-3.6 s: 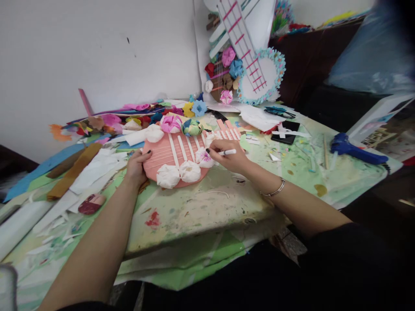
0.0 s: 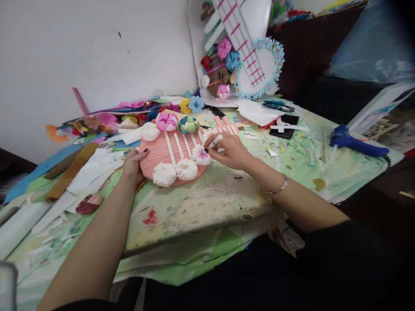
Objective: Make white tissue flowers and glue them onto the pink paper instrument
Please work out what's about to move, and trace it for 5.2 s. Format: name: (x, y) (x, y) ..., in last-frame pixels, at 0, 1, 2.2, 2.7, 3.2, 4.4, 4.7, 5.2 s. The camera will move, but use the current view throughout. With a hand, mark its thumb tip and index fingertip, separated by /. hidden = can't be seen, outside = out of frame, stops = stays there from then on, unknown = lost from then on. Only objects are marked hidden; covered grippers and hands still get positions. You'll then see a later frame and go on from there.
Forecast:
white marker with purple tip: (215, 142) (218, 135) (218, 135) (217, 135) (214, 140) (211, 142) (215, 138) (218, 132)
right hand: (209, 149)/(207, 152) (212, 140)/(213, 143) (214, 140)/(215, 144) (213, 142)/(214, 146) (209, 146)/(211, 148) (203, 147)/(201, 148) (206, 143)/(203, 143) (211, 137)/(209, 138)

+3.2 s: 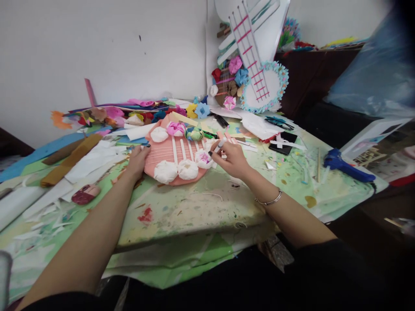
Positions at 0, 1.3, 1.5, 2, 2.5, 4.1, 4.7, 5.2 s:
white marker with purple tip: (218, 148) (215, 149) (219, 146) (222, 141) (221, 142) (250, 129) (226, 150) (218, 154)
left hand: (153, 146)/(145, 152) (152, 147)/(146, 152) (152, 148)/(146, 152) (151, 146)/(148, 151) (150, 146)/(148, 152) (128, 141)/(130, 148) (180, 158)/(186, 157) (184, 163)/(189, 160)
right hand: (213, 152)/(214, 155) (207, 153)/(204, 153) (209, 149)/(207, 149) (215, 144)/(213, 145) (214, 146)/(214, 147) (242, 128)/(241, 130) (214, 151)/(208, 150) (210, 157)/(203, 156)

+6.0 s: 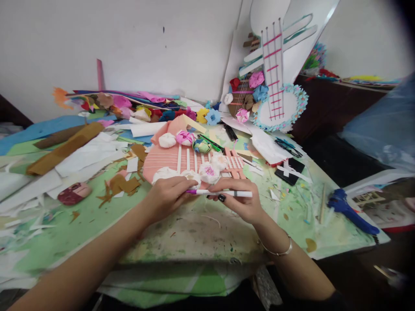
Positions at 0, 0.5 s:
right hand: (220, 196)/(211, 192) (224, 188)/(214, 185)

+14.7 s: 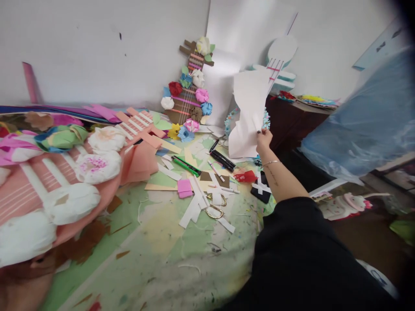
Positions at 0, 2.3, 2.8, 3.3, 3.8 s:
white paper sheet with curved cutout: (248, 112) (244, 127) stops
white marker with dark tip: hidden (208, 169) (192, 211) (221, 163) hidden
white paper strip: (191, 211) (191, 211) (189, 216) (179, 205) (171, 196)
right hand: (254, 128)/(258, 126) (207, 175)/(200, 171) (199, 213)/(192, 204) (225, 167)/(225, 169) (189, 194)/(182, 192)

